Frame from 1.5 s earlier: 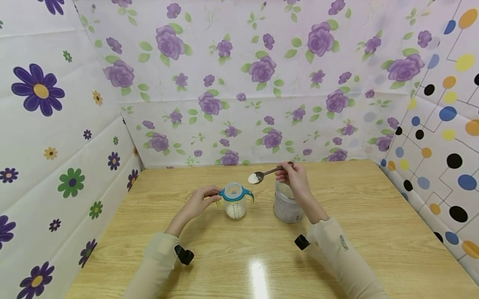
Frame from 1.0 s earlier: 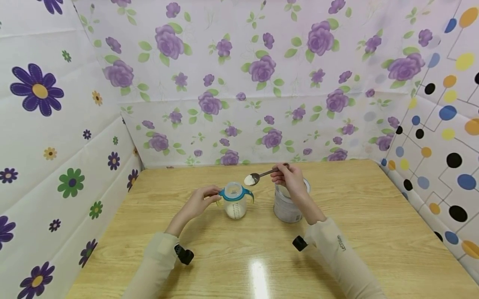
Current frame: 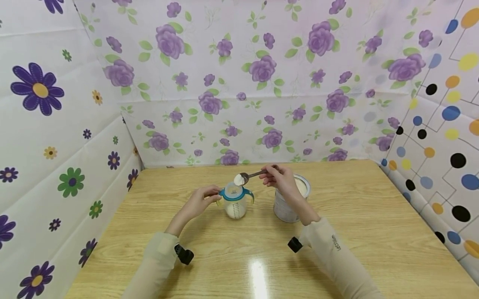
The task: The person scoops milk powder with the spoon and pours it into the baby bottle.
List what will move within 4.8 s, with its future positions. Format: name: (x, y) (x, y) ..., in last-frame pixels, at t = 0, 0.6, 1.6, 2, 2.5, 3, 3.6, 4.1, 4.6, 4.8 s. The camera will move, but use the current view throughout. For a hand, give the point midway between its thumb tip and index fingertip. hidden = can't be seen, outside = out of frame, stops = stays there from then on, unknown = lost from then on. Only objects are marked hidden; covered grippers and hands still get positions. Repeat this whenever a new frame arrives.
dark brown spoon: (254, 174) (249, 178) (247, 182) (249, 179) (256, 175) (266, 172) (275, 171) (284, 171) stops
right hand: (260, 167) (252, 172) (249, 179) (253, 175) (262, 168) (272, 165) (283, 162) (293, 161) stops

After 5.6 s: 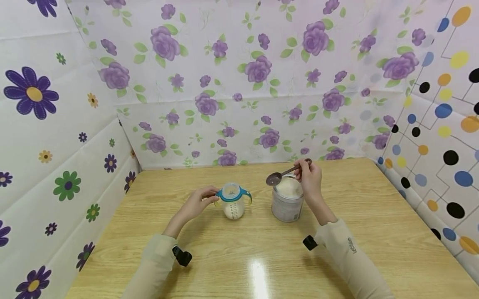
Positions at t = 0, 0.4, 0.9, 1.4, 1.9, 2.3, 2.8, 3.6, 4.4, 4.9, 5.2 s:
dark brown spoon: (287, 172) (291, 174) (293, 174) (294, 174) (292, 175) (287, 178) (286, 180) (296, 175) (293, 171) (290, 171) (287, 171)
right hand: (293, 163) (298, 163) (298, 164) (299, 163) (291, 165) (284, 169) (286, 169) (302, 164) (300, 161) (298, 161) (295, 161)

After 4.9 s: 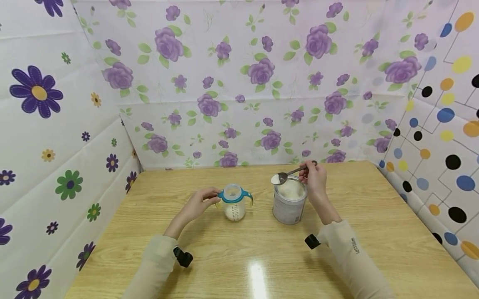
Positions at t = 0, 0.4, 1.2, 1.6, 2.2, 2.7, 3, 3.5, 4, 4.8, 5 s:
dark brown spoon: (292, 173) (289, 173) (284, 172) (279, 172) (274, 173) (269, 174) (266, 174) (259, 175) (251, 177) (244, 186) (245, 187)
right hand: (300, 163) (297, 163) (292, 163) (287, 163) (281, 165) (276, 165) (273, 165) (267, 167) (258, 169) (243, 186) (244, 188)

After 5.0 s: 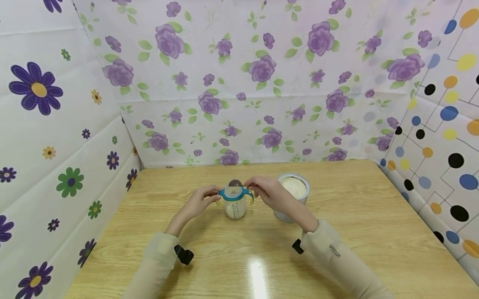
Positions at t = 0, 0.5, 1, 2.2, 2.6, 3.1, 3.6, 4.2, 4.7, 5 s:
dark brown spoon: (245, 185) (249, 181) (257, 175) (266, 173) (269, 173) (274, 172) (279, 172) (283, 172) (287, 171) (289, 171)
right hand: (245, 187) (251, 179) (265, 169) (273, 166) (276, 165) (281, 164) (287, 162) (291, 162) (295, 162) (298, 162)

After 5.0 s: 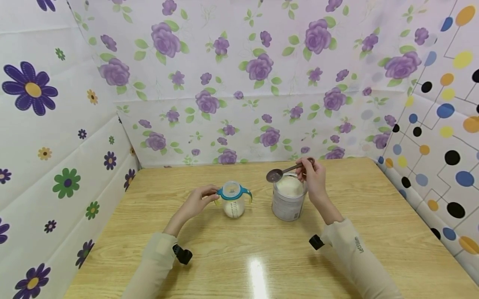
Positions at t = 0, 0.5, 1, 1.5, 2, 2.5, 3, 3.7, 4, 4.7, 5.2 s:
dark brown spoon: (287, 170) (290, 170) (293, 170) (296, 172) (298, 172) (299, 175) (296, 179) (293, 183) (293, 183) (300, 179) (300, 177)
right hand: (296, 160) (298, 160) (301, 161) (302, 162) (301, 162) (299, 165) (293, 171) (292, 172) (294, 172) (304, 168) (306, 168)

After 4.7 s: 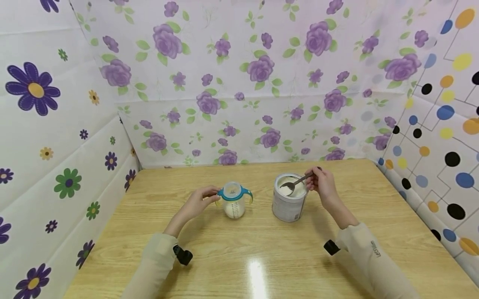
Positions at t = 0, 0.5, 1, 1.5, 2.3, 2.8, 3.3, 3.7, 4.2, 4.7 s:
dark brown spoon: (300, 180) (300, 178) (300, 177) (299, 175) (299, 173) (297, 172) (295, 171) (293, 170) (291, 169) (287, 168)
right hand: (304, 169) (307, 168) (307, 168) (306, 166) (307, 164) (305, 163) (303, 162) (301, 160) (299, 159) (295, 159)

